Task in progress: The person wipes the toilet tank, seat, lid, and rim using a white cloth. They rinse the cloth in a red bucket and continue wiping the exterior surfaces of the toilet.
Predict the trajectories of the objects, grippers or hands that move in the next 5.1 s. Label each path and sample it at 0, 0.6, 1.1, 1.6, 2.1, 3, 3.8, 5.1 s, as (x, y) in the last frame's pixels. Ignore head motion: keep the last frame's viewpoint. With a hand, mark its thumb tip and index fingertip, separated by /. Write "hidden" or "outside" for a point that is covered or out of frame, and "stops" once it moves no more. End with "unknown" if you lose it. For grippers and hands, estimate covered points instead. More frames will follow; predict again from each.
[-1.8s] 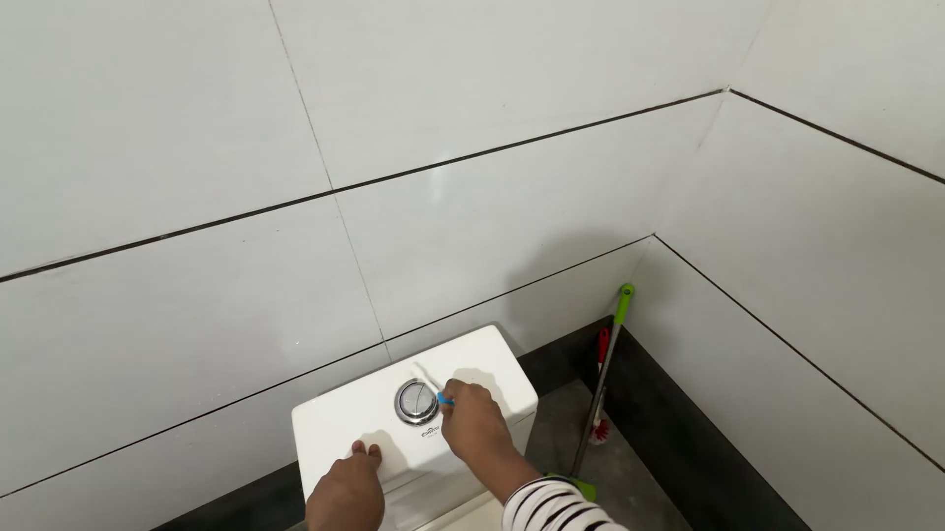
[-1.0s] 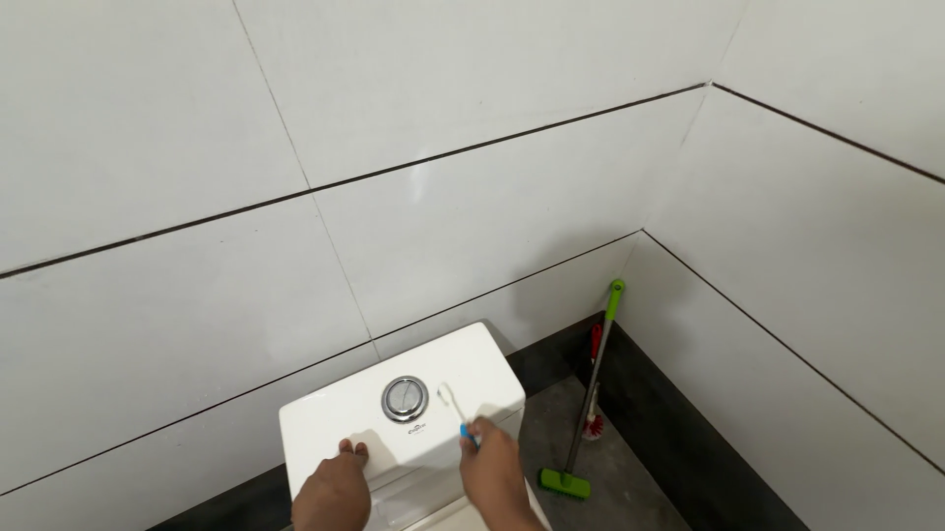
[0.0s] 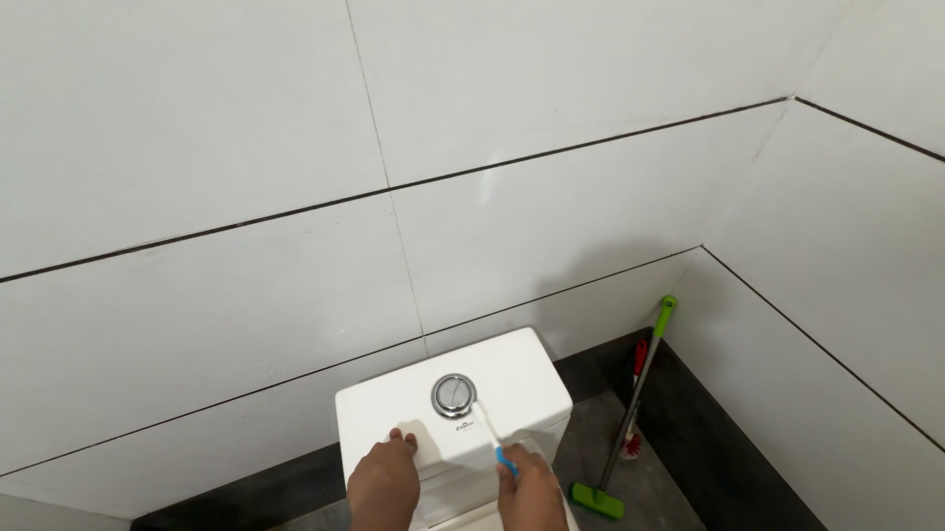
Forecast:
blue and white toothbrush: (502, 456) (498, 445) (483, 436) (482, 422) (472, 449) outside outside outside
chrome bidet sprayer with hose: hidden hidden hidden hidden hidden outside outside (500, 474)
left hand: (406, 439)/(402, 457) (412, 439)/(409, 451) (412, 442)/(410, 461) (412, 444)/(410, 465) (408, 478)/(408, 475) outside outside outside
right hand: (501, 468)/(503, 453) (498, 454)/(497, 438) (487, 437)/(488, 425) (480, 432)/(481, 418) (472, 471)/(475, 450) outside outside (476, 449)/(477, 480)

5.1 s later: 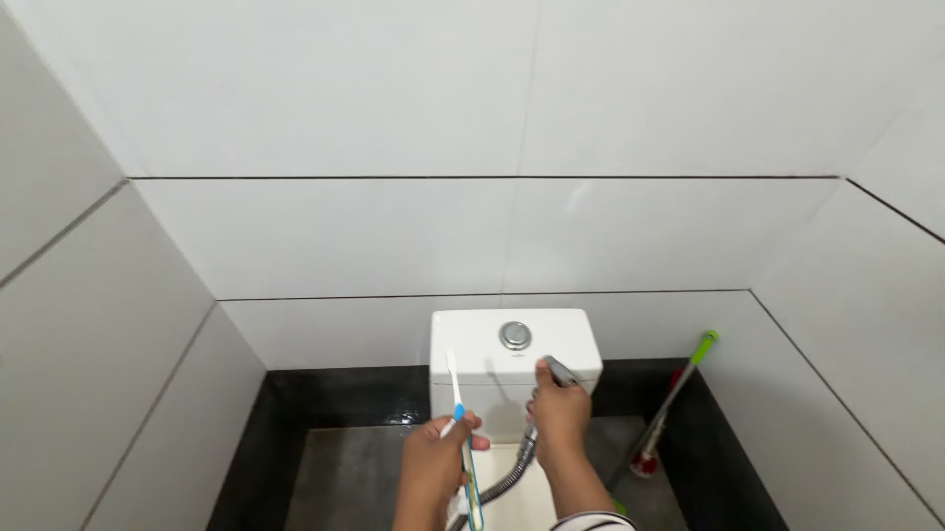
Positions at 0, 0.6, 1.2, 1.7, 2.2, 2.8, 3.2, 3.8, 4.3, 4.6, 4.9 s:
blue and white toothbrush: (461, 422) (452, 369) (457, 367) (451, 373) (444, 407) (443, 465) (440, 481) (435, 474) (436, 427) (458, 385) (459, 377)
chrome bidet sprayer with hose: (554, 381) (564, 368) (553, 378) (587, 394) (591, 427) (611, 479) (605, 498) (596, 484) (602, 439) (586, 386) (588, 381)
left hand: (468, 419)/(476, 428) (462, 364)/(466, 377) (466, 361)/(467, 378) (460, 369)/(463, 386) (453, 398)/(458, 416) (451, 457)/(460, 472) (452, 469)/(456, 489) (445, 465)/(452, 486) (445, 427)/(448, 448) (470, 379)/(473, 400) (468, 373)/(473, 391)
right hand: (540, 364)/(536, 384) (548, 355)/(550, 367) (543, 368)/(549, 388) (568, 381)/(575, 392) (563, 413)/(564, 420) (575, 460)/(580, 471) (577, 486)/(586, 490) (571, 478)/(578, 474) (570, 425)/(577, 427) (564, 382)/(569, 384) (563, 376)/(567, 388)

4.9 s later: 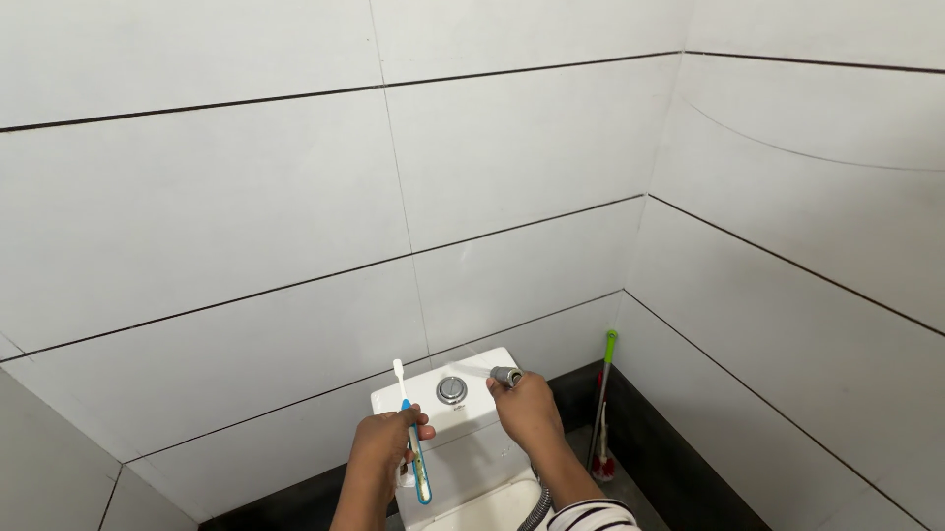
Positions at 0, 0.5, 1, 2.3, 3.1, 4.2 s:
blue and white toothbrush: (409, 417) (380, 478) outside (120, 526) outside outside
chrome bidet sprayer with hose: (506, 379) (457, 431) outside (349, 499) outside hidden
left hand: (415, 411)/(424, 426) (385, 470)/(397, 485) outside outside outside outside
right hand: (488, 382)/(496, 394) (437, 435)/(444, 448) outside (329, 511)/(340, 500) outside outside

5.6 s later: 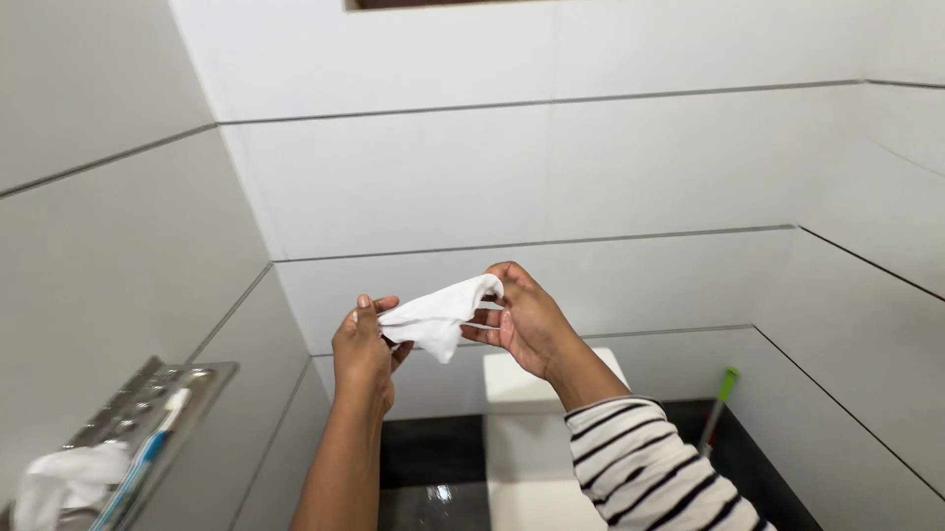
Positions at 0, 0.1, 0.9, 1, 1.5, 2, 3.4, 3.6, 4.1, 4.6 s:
white wiping cloth: (439, 316) (465, 326) (560, 482) (555, 478) (571, 479) (559, 488) (604, 502) (536, 517) (585, 513) outside
left hand: (361, 299)/(398, 309) (387, 297)/(418, 313) (651, 519)/(668, 513) outside outside/(520, 526) outside outside/(515, 528) (518, 521)/(517, 507) outside/(516, 530) outside
right hand: (493, 277)/(482, 282) (521, 268)/(504, 290) (564, 494)/(568, 486) (562, 497)/(561, 490) (579, 518)/(574, 505) (562, 523)/(549, 493) outside/(587, 493) outside/(517, 522) outside/(571, 514) outside

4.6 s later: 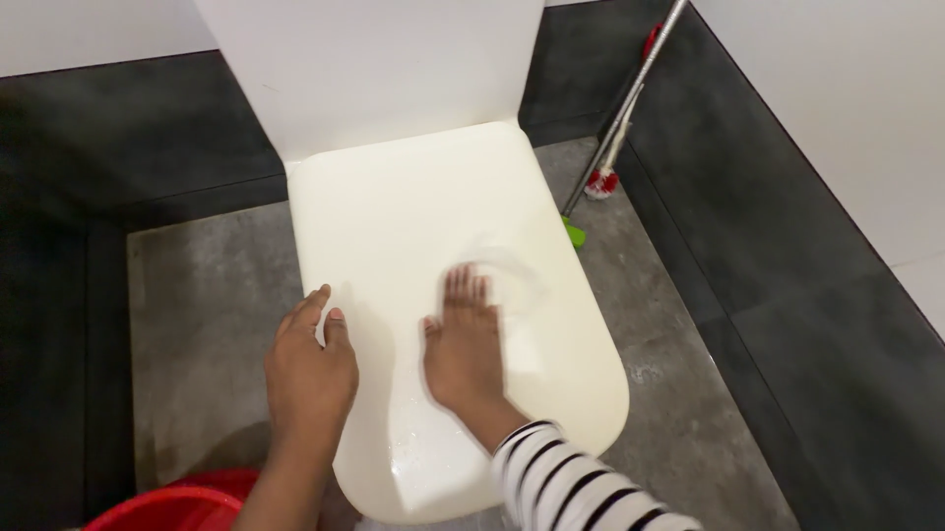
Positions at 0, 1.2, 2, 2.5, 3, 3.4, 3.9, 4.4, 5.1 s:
white wiping cloth: (492, 280) (454, 371) (579, 378) (538, 466) (450, 517) (598, 353) outside outside outside
cream toilet lid: (443, 302) (443, 302) (443, 302) (443, 320) (450, 331) (392, 292) (380, 31) (366, 13) outside
left hand: (331, 314)/(324, 290) (307, 460)/(334, 450) (372, 511)/(381, 505) outside outside outside/(316, 431) outside outside outside
right hand: (427, 319)/(453, 270) (407, 426)/(403, 373) (593, 433)/(572, 400) outside/(476, 502) outside/(410, 530) (649, 275)/(638, 220) outside outside outside

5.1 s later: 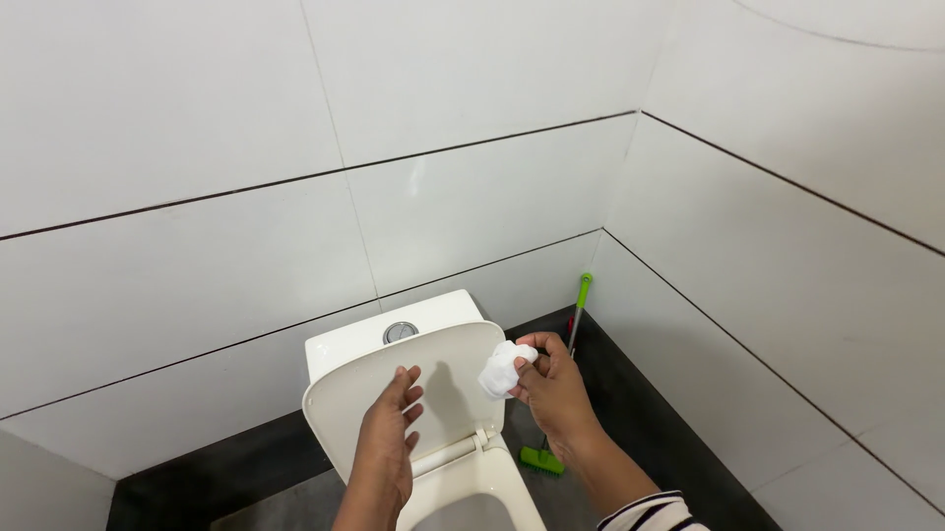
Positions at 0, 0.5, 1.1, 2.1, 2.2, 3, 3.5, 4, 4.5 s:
white wiping cloth: (505, 369) (495, 370) (386, 380) (397, 368) (390, 371) (418, 392) (478, 379) (435, 417) (437, 412)
cream toilet lid: (416, 398) (435, 413) (428, 399) (426, 401) (422, 398) (410, 379) (392, 381) (406, 380) (399, 384)
left hand: (403, 371)/(418, 374) (346, 412)/(367, 358) (336, 396)/(355, 341) (358, 483)/(335, 441) (361, 479)/(339, 434) (354, 468)/(350, 433) (375, 470)/(372, 433) (363, 474)/(358, 441) (369, 487)/(366, 453)
right hand: (518, 358)/(517, 347) (502, 359)/(517, 357) (355, 410)/(354, 383) (364, 420)/(357, 378) (377, 426)/(358, 399) (379, 438)/(386, 398) (471, 408)/(460, 387) (395, 446)/(420, 409) (437, 453)/(421, 430)

